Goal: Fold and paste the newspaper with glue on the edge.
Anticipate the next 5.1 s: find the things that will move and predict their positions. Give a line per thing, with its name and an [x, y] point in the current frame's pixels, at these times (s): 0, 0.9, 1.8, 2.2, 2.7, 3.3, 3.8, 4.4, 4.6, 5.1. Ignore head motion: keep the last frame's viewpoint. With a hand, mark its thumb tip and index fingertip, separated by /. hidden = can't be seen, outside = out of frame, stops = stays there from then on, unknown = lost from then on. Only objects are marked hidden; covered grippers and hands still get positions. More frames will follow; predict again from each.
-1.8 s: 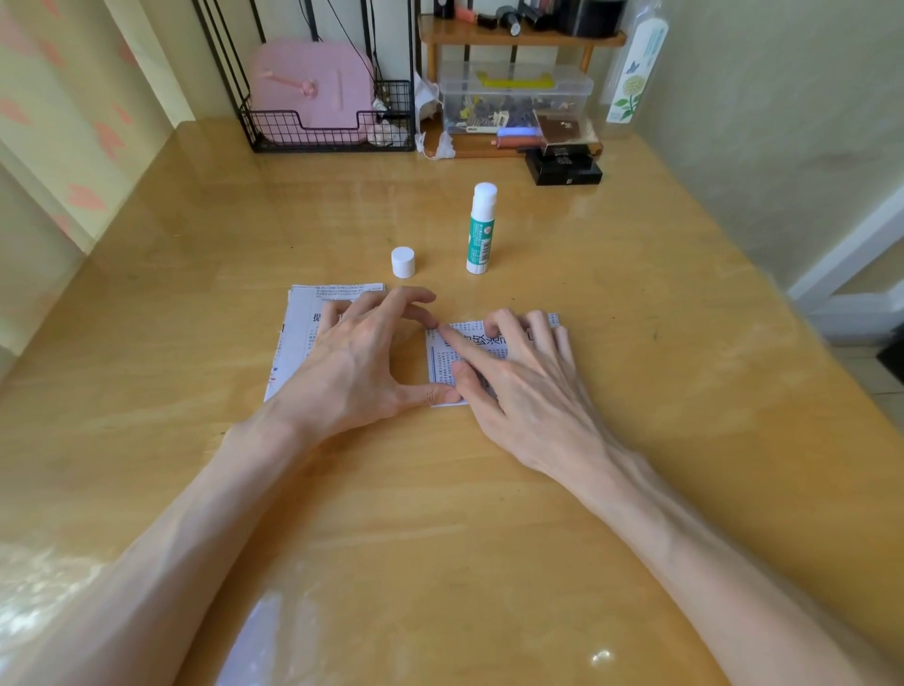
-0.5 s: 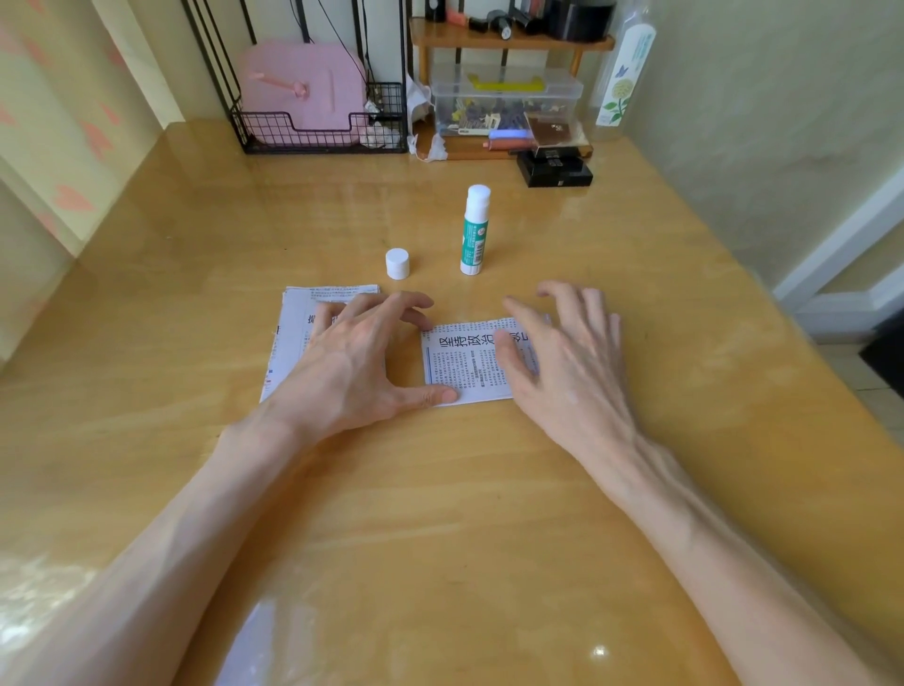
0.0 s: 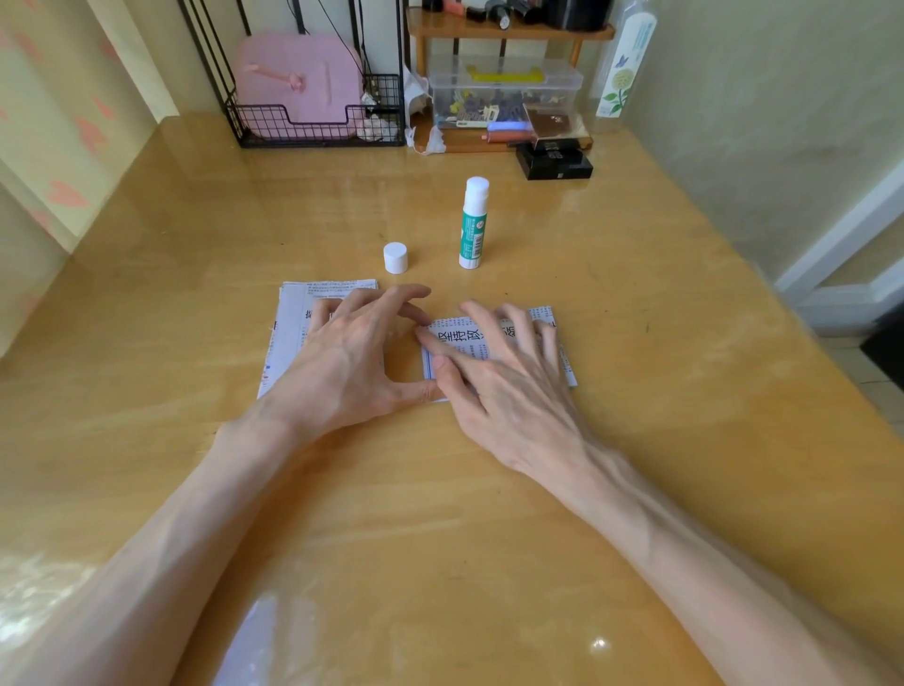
left hand: [454, 389]/[430, 296] [455, 389]/[433, 307] [455, 391]/[432, 304] [457, 390]/[434, 307] [456, 392]/[434, 304] [455, 391]/[435, 307] [437, 392]/[437, 306] stops
right hand: [450, 353]/[426, 331] [548, 337]/[559, 324] [498, 319]/[579, 258] [570, 308]/[618, 261] [431, 332]/[505, 275] [560, 311]/[603, 270] [442, 370]/[521, 301] [562, 358]/[633, 294] [585, 352]/[622, 297] [435, 337]/[501, 274]

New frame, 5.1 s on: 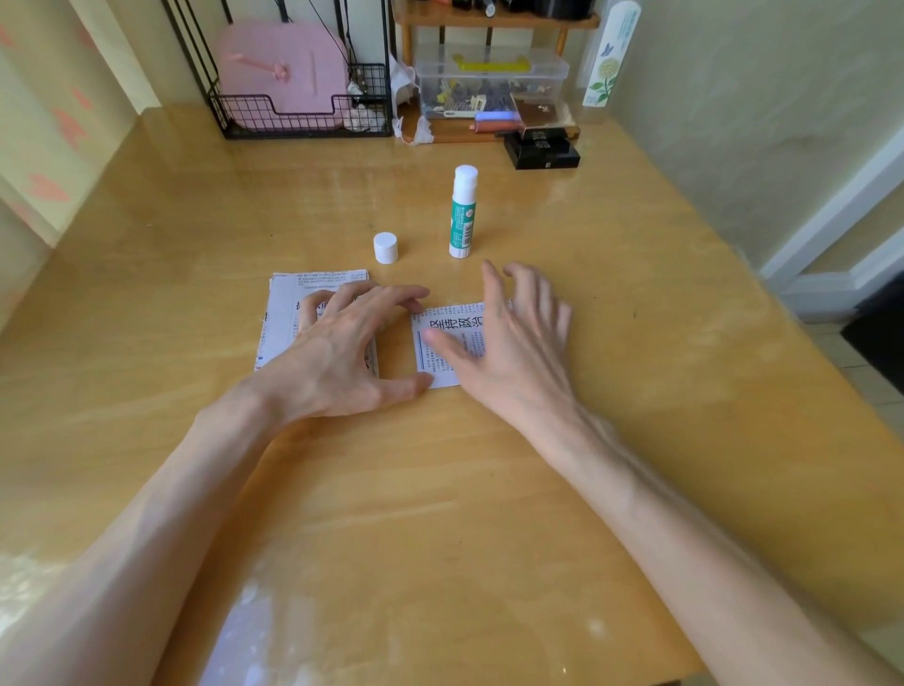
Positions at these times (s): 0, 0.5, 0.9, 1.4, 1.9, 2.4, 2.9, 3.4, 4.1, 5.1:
white and green glue stick: [462, 212] [462, 212] [462, 212] [462, 212] [462, 212] [462, 210] [523, 213] [602, 269] [535, 319] [530, 310]
left hand: [426, 379]/[429, 290] [427, 381]/[427, 291] [427, 377]/[428, 293] [434, 365]/[429, 292] [435, 364]/[433, 303] [416, 360]/[424, 307] [453, 341]/[464, 313] [527, 365]/[514, 334] [491, 334]/[490, 338] [483, 331]/[487, 339]
right hand: [427, 325]/[491, 262] [525, 310]/[594, 260] [583, 279]/[612, 249] [435, 323]/[487, 275] [549, 297]/[588, 252] [449, 247]/[477, 215] [524, 228]/[527, 229] [597, 262]/[591, 264] [524, 319]/[529, 318] [528, 313]/[525, 282]

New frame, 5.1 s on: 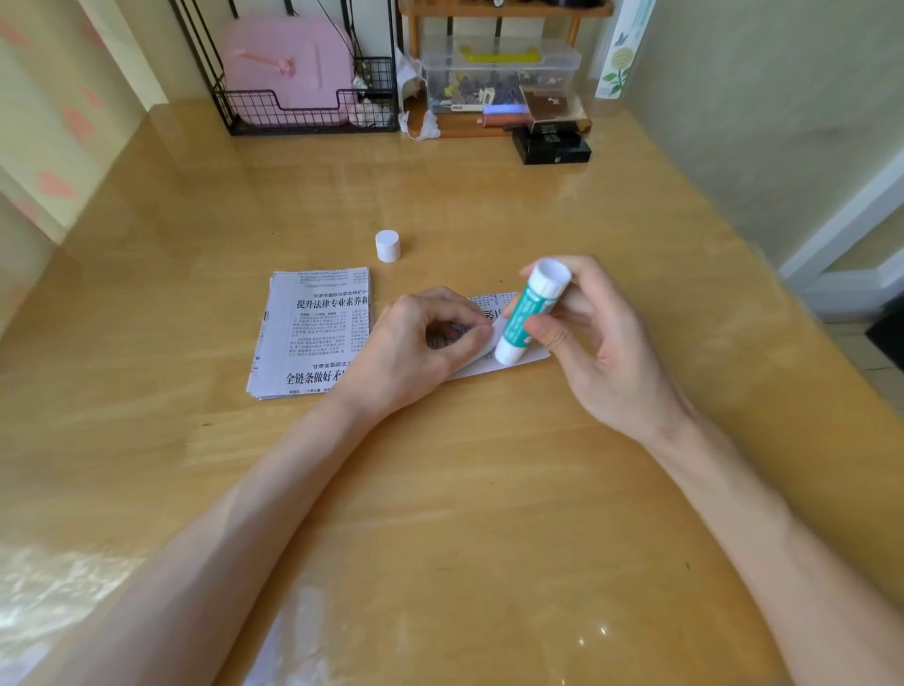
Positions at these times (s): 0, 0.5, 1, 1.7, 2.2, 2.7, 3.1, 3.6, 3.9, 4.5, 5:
white and green glue stick: [530, 313] [512, 324] [534, 323] [650, 254] [656, 251] [653, 249] [634, 243] [525, 231] [478, 218] [433, 219] [434, 222]
left hand: [485, 332]/[489, 340] [484, 333]/[488, 343] [483, 333]/[487, 345] [488, 327]/[499, 351] [498, 358]/[520, 356] [553, 361]/[511, 319] [466, 289]/[473, 283] [414, 329]/[433, 318] [413, 331]/[428, 317] [425, 325]/[419, 306] [413, 326]/[412, 304]
right hand: [530, 315]/[528, 282] [511, 330]/[510, 306] [536, 330]/[537, 308] [651, 249]/[665, 230] [655, 247]/[669, 225] [650, 241]/[663, 224] [642, 229]/[647, 233] [533, 253]/[522, 242] [479, 244]/[486, 219] [424, 252]/[438, 230] [437, 270]/[469, 220]

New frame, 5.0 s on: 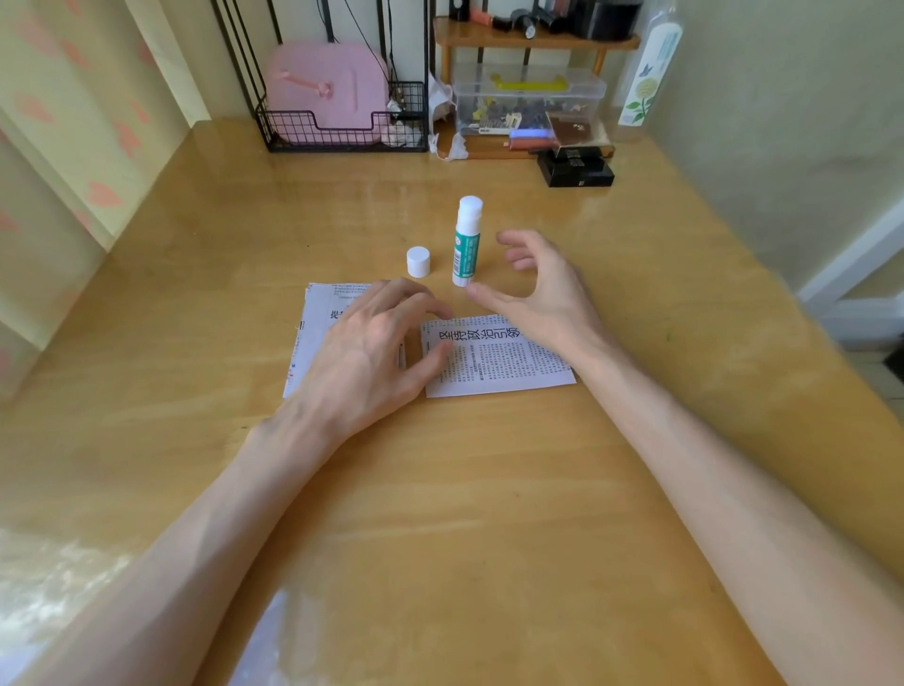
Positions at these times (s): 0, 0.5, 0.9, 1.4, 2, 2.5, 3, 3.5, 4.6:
folded newspaper piece: [496, 354] [496, 354] [496, 354] [496, 354] [496, 354] [496, 354] [496, 354] [495, 355] [495, 385]
left hand: [444, 341]/[442, 320] [435, 371]/[444, 349] [433, 379]/[450, 348] [437, 366]/[456, 349] [453, 374]/[452, 313] [470, 376]/[463, 318] [470, 368]/[460, 299] [474, 373]/[455, 296] [477, 384]/[449, 276]
right hand: [466, 288]/[498, 240] [447, 372]/[496, 289] [483, 378]/[535, 279] [559, 333]/[574, 272] [491, 373]/[484, 318] [485, 377]/[481, 317] [526, 318]/[547, 287] [507, 329]/[523, 309] [512, 362]/[518, 335]

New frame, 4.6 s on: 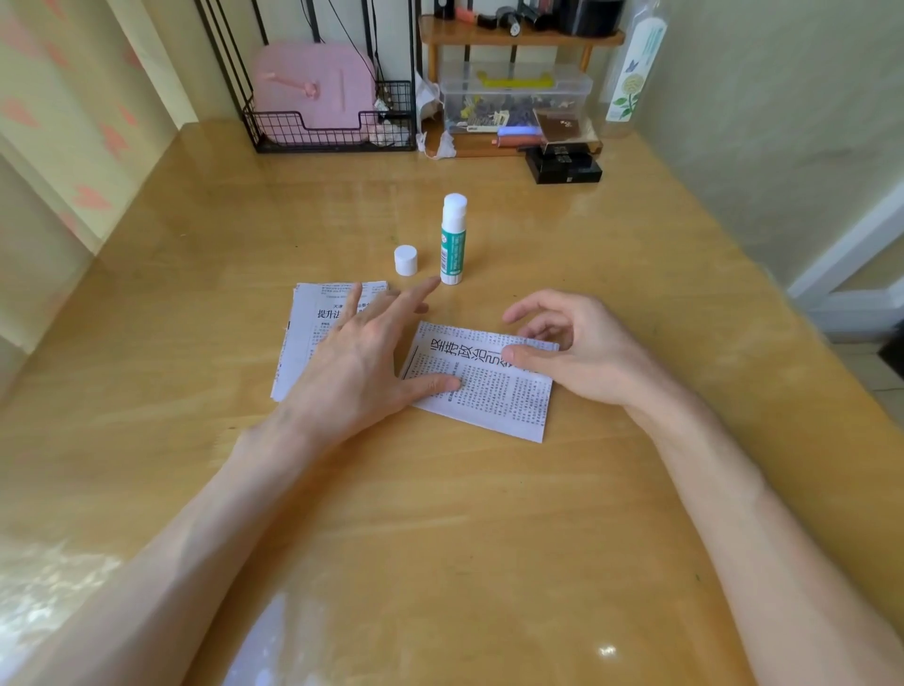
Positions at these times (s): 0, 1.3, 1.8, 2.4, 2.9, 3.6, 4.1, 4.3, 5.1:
folded newspaper piece: [479, 380] [457, 337] [462, 321] [466, 318] [468, 309] [456, 294] [467, 288] [466, 290] [471, 293]
left hand: [463, 380]/[435, 273] [437, 301]/[435, 310] [441, 308]/[442, 304] [457, 323]/[457, 314] [450, 314]/[450, 322] [436, 301]/[435, 317] [452, 329]/[446, 337] [445, 330]/[438, 335] [419, 312]/[424, 310]
right hand: [499, 358]/[505, 331] [503, 294]/[505, 305] [516, 287]/[508, 287] [476, 321]/[475, 313] [494, 304]/[491, 308] [493, 304]/[491, 312] [480, 324]/[482, 331] [485, 326]/[485, 330] [519, 304]/[518, 308]

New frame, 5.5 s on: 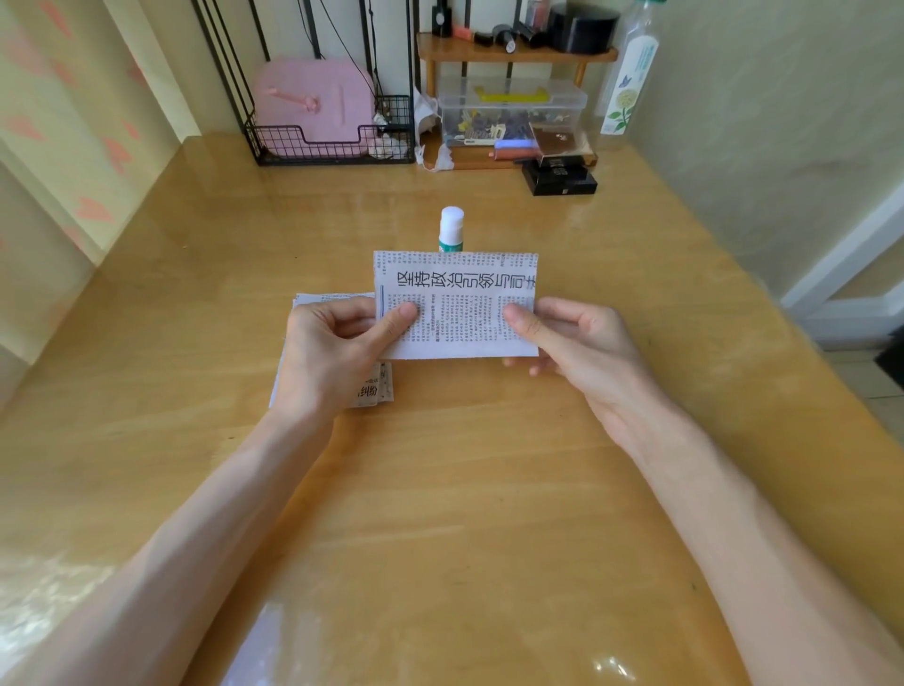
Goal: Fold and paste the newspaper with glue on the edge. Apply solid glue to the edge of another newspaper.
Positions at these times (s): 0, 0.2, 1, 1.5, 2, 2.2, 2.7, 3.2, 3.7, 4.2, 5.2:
folded newspaper piece: [456, 304] [456, 303] [468, 321] [528, 307] [611, 295] [607, 288] [592, 284] stops
newspaper piece with two headlines: [367, 386] [367, 386] [367, 386] [367, 386] [367, 386] [367, 386] [367, 386] [323, 352] [321, 340] [442, 318] [506, 372]
left hand: [411, 308]/[408, 310] [409, 305]/[409, 308] [419, 306]/[420, 308] [398, 288]/[400, 285] [423, 300]/[427, 302] [412, 296]/[416, 299] [337, 267]/[347, 256] [301, 265]/[312, 252] [285, 247]/[315, 255] [390, 318]/[388, 286] [461, 407]/[452, 362]
right hand: [511, 315]/[505, 319] [507, 320]/[511, 332] [528, 302]/[523, 306] [577, 294]/[569, 290] [629, 298]/[680, 264] [578, 307]/[588, 295] [447, 350]/[450, 323] [349, 394]/[356, 387] [387, 347]/[384, 359] [509, 319]/[513, 318] [479, 311]/[497, 276]

